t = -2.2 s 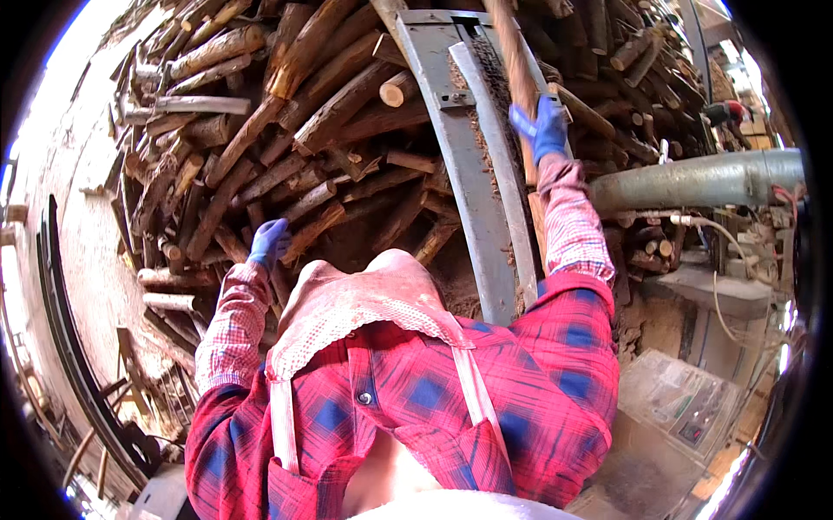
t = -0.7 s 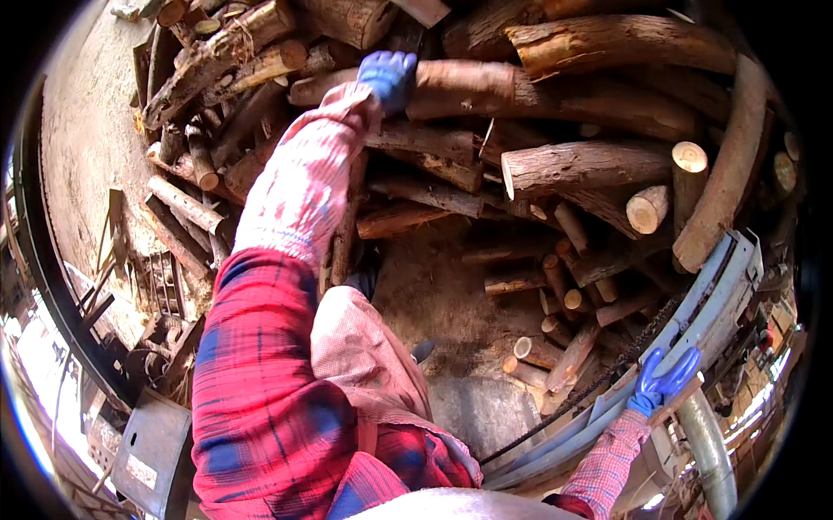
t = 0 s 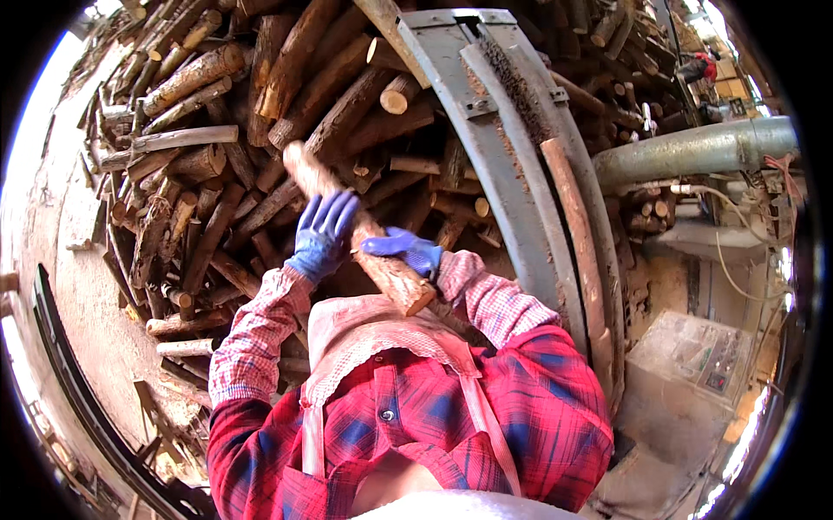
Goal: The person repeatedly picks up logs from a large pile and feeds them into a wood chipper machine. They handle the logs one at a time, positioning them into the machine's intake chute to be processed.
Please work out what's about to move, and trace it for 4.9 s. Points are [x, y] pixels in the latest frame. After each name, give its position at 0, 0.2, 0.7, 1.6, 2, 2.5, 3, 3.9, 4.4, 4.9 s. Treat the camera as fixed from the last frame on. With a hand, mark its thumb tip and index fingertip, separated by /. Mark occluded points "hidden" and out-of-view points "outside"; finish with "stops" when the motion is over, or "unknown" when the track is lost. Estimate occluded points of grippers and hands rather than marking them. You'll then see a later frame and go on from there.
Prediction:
brown barked log: [358, 229] [444, 114] [512, 81] [573, 145] [573, 145] [573, 145] [573, 145] hidden hidden hidden
thick pinkish-brown log: [267, 211] [267, 211] [267, 211] [213, 240] [222, 235] [280, 263] [481, 79] [510, 87] stops
left hand: [349, 233]/[356, 201] [393, 186]/[373, 145] [335, 272]/[303, 259] [221, 257]/[205, 252] [224, 263]/[221, 263] [280, 264]/[296, 261] [477, 141]/[451, 94] [276, 278]/[271, 285] [236, 151]/[239, 161] [203, 151]/[214, 148]
right hand: [366, 247]/[356, 245] [457, 171]/[463, 126] [523, 131]/[543, 97] [423, 322]/[432, 316] [401, 313]/[406, 307] [313, 287]/[325, 258] [488, 139]/[507, 88] [429, 109]/[433, 69] [458, 113]/[459, 84] [463, 118]/[463, 90]

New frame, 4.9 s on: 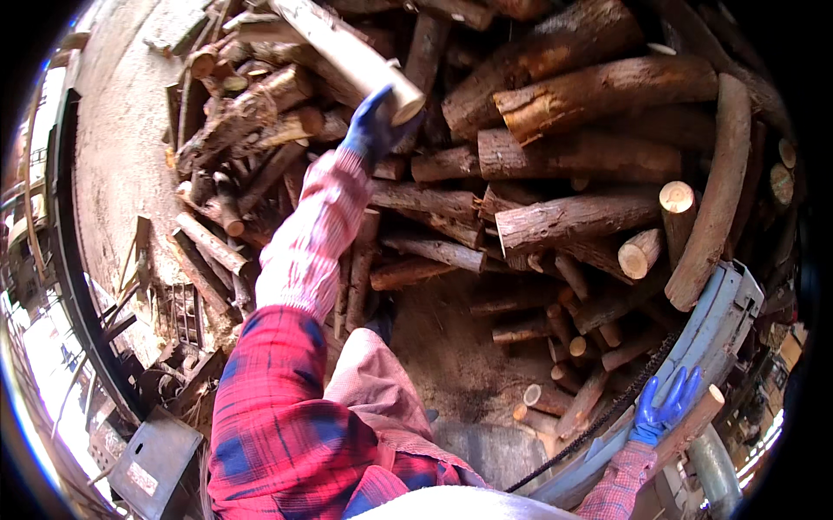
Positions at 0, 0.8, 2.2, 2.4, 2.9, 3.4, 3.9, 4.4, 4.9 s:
pale smooth log: [349, 52] [602, 505] [596, 492] stops
orange-brown mottled log: [310, 250] [310, 250] [310, 250] [310, 250] [306, 214] [289, 233] [343, 393] [454, 468] outside
left hand: [384, 84]/[399, 84] [511, 503]/[537, 455] [350, 310]/[340, 304] [331, 268]/[315, 267] [341, 249]/[312, 245] [310, 228]/[314, 228] [351, 399]/[366, 382] [415, 388]/[456, 368] outside/[654, 489]
right hand: [656, 384]/[682, 371] [557, 461]/[579, 415] [632, 403]/[662, 405] [634, 405]/[665, 410] [639, 414]/[669, 422] [619, 403]/[649, 414] [361, 340]/[338, 346] [441, 443]/[492, 390] [621, 500]/[656, 473]

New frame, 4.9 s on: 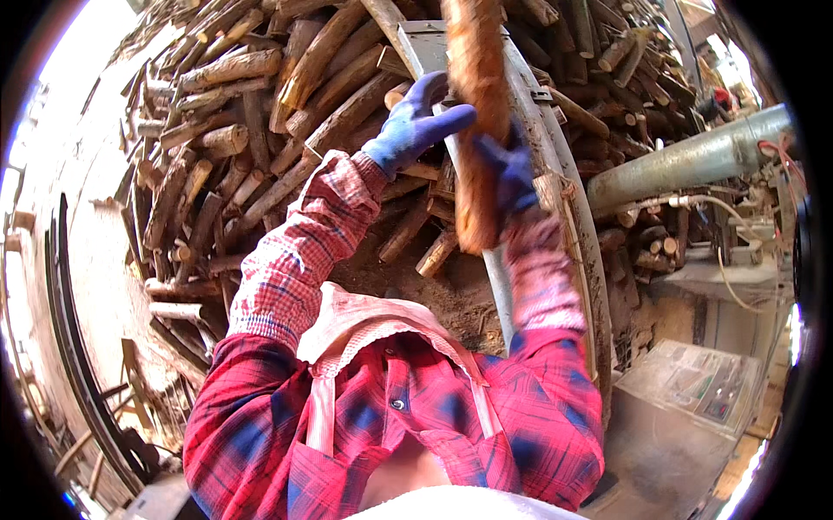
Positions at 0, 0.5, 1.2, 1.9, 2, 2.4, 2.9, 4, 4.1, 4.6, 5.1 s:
orange-brown mottled log: [478, 114] [505, 95] [522, 104] stops
split log with yellow face: [320, 246] [320, 246] [320, 246] [320, 246] [320, 246] [322, 260] [349, 256] [341, 201] [406, 138] [514, 139] [530, 164]
knotty gray-brown log: [281, 262] [281, 262] [281, 262] [281, 262] [281, 262] [289, 284] [290, 274] [297, 265] [302, 255] [313, 257] [456, 138]
left hand: [458, 113]/[447, 89] [296, 299]/[284, 300] [272, 363]/[280, 367] [301, 340]/[303, 343] [298, 314]/[304, 318] [303, 300]/[287, 308] [303, 300]/[287, 309] [293, 273]/[304, 274] [296, 263]/[308, 267] [313, 259]/[324, 266] [500, 147]/[488, 79]
right hand: [473, 139]/[490, 111] [504, 128]/[524, 103] [348, 252]/[359, 238] [327, 256]/[338, 254] [320, 253]/[333, 255] [316, 251]/[319, 257] [353, 252]/[351, 258] [361, 235]/[354, 215] [409, 179]/[415, 156] [521, 171]/[547, 145] [548, 217]/[567, 193]

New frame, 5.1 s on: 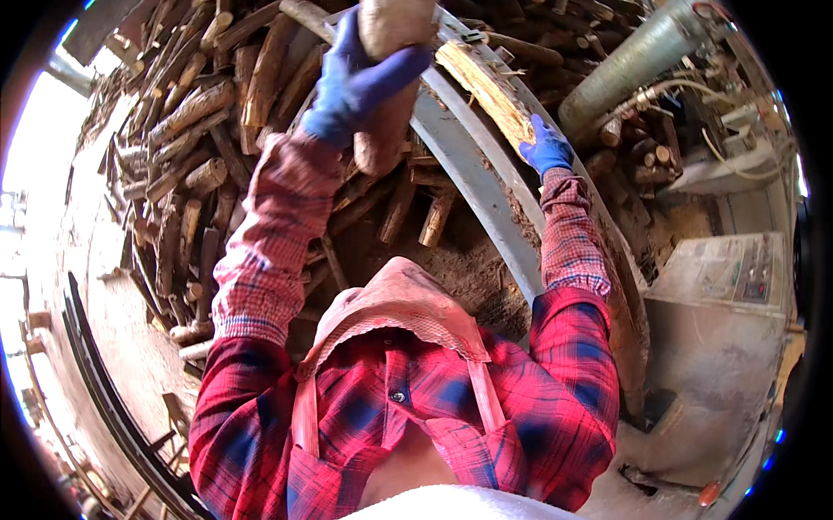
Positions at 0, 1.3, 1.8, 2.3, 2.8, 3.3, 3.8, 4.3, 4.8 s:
split log with yellow face: [489, 99] [533, 181] [533, 181] [533, 181] [533, 181] hidden hidden hidden hidden
knotty gray-brown log: [391, 78] [357, 186] [482, 46] [479, 83] [506, 106] [507, 124] stops
long thin log: [332, 274] [332, 274] [332, 274] [332, 274] [332, 274] [332, 274] [332, 274] [337, 268] [301, 262]
short orange-brown log: hidden hidden hidden hidden hidden [439, 183] [439, 183] [440, 194] [390, 269]
left hand: [422, 63]/[396, 18] [279, 81]/[280, 58] [318, 210]/[295, 200] [309, 286]/[296, 284] [297, 327]/[297, 329] [325, 340]/[321, 344] [350, 322]/[343, 328] [352, 312]/[343, 317] [324, 304]/[323, 304]
right hand: [525, 144]/[536, 116] [402, 214]/[374, 179] [479, 58]/[499, 34] [505, 126]/[522, 97] [542, 140]/[550, 121] [465, 164]/[480, 142] [427, 194]/[436, 203] [447, 178]/[446, 183] [412, 275]/[401, 285]

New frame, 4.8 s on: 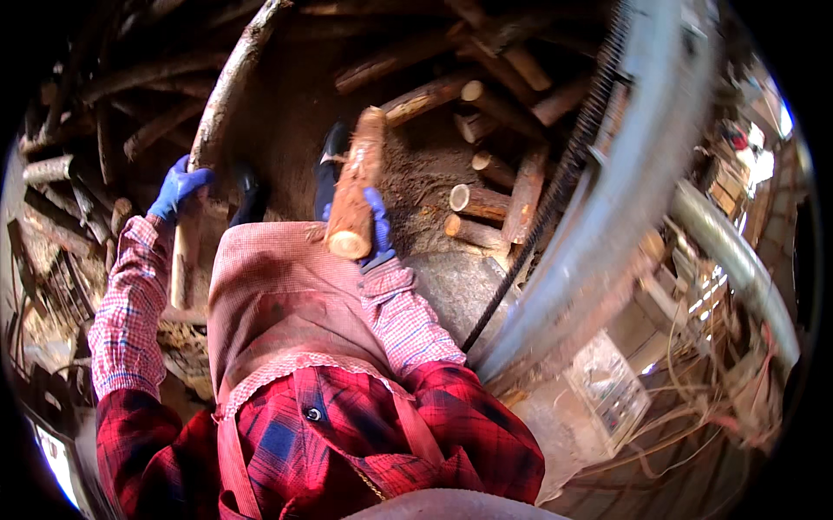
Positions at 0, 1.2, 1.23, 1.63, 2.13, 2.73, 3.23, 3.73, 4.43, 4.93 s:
long thin log: [212, 130] [557, 173] [543, 172] [698, 208] [574, 204] [705, 139] [656, 29] [670, 67] outside outside
short orange-brown log: [357, 185] [654, 174] [655, 169] [645, 246] [637, 412] stops
long rough-barked log: hidden hidden hidden hidden hidden hidden [181, 52] [181, 52] [181, 52] [201, 49]
reddish rough log: hidden hidden hidden hidden hidden hidden hidden [192, 105] [192, 105] [206, 86]
left hand: [218, 162]/[216, 156] [536, 179]/[521, 144] [526, 176]/[512, 143] [758, 349]/[763, 311] [589, 204]/[565, 190] [693, 209]/[697, 148] [290, 119]/[274, 92] [211, 213]/[214, 214] [195, 156]/[200, 160] [208, 63]/[211, 71]
right hand: [374, 193]/[346, 188] [601, 172]/[638, 158] [598, 174]/[635, 158] [575, 248]/[604, 233] [539, 304]/[562, 270] [619, 173]/[647, 159] [620, 80]/[636, 81] [632, 140]/[642, 143] [295, 83]/[306, 64] [235, 56]/[235, 30]

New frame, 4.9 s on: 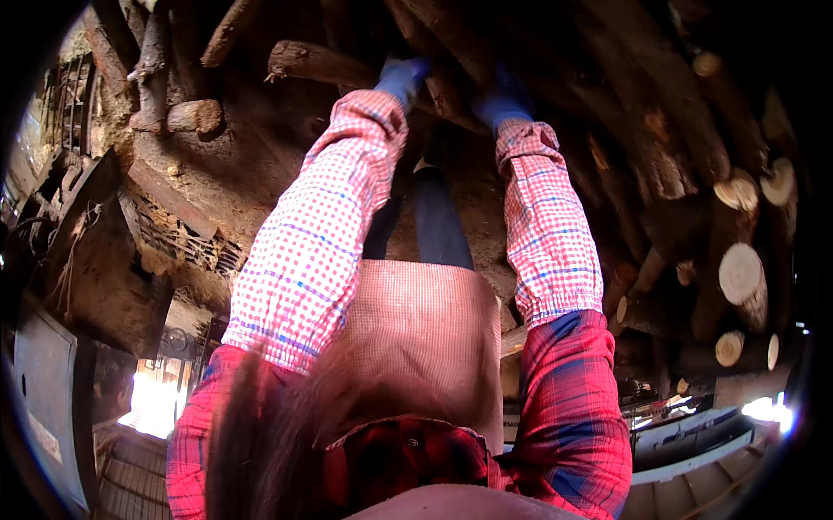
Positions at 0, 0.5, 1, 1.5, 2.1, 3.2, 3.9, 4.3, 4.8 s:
long rough-barked log: [458, 45] [444, 124] [476, 506] outside [452, 512] [563, 512] [524, 503] outside outside
reddish rough log: [391, 45] [371, 112] [441, 324] outside [505, 466] outside [575, 455] [544, 500] [558, 512]
left hand: [437, 55]/[422, 58] [389, 114]/[403, 118] [425, 478]/[436, 446] outside [473, 499]/[481, 481] outside [521, 493]/[549, 473] [517, 511]/[547, 519] outside
right hand: [473, 93]/[504, 57] [447, 219]/[453, 173] [450, 506]/[444, 466] outside [437, 487]/[443, 480] [546, 464]/[569, 467] [511, 466]/[524, 468] outside outside/[502, 510]

